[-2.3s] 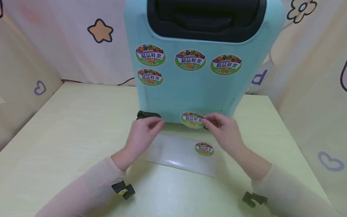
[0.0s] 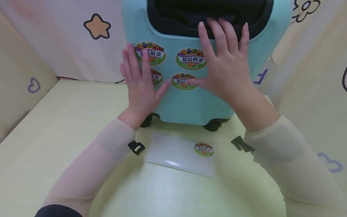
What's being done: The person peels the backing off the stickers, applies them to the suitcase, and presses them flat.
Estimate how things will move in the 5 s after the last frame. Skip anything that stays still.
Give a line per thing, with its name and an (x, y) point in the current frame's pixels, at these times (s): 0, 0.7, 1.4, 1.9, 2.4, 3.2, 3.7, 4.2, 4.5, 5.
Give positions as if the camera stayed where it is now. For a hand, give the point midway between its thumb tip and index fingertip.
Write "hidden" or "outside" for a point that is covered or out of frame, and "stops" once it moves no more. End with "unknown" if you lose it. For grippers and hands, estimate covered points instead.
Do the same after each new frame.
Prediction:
white glossy backing sheet: (181, 155) (181, 155) (181, 155) (181, 155) (181, 155) (181, 155) (181, 155) (181, 155) (181, 155) (178, 162)
left hand: (161, 69) (189, 90) (198, 98) (188, 90) unknown
right hand: (193, 59) (196, 56) (196, 52) (196, 52) (196, 52) (197, 52) (198, 55) (203, 136) (205, 147) (200, 145)

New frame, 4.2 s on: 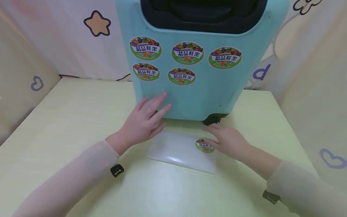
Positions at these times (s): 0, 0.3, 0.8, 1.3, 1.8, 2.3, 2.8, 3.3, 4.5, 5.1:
oval fruit sticker: (205, 145) (205, 145) (199, 144) (199, 138) (201, 140) (202, 141) (213, 136) (198, 129) (216, 93) (215, 82)
white glossy backing sheet: (183, 151) (183, 151) (176, 158) (182, 163) (177, 163) (172, 155) (171, 154) stops
left hand: (171, 113) (185, 134) (189, 137) (192, 140) (194, 139) (186, 135) (182, 136) (202, 132) (203, 66) (209, 58)
right hand: (203, 133) (204, 143) (199, 142) (196, 143) (198, 143) (207, 141) (222, 136) (207, 132) (227, 91) (224, 82)

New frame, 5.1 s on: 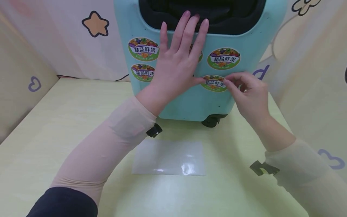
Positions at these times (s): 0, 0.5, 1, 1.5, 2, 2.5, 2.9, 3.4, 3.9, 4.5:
left hand: (208, 59) (208, 58) (209, 56) (208, 51) (208, 52) (208, 53) (211, 46) stops
right hand: (223, 82) (222, 80) (223, 81) (197, 103) (199, 100) (212, 98) (208, 98) (201, 94) (215, 93) unknown

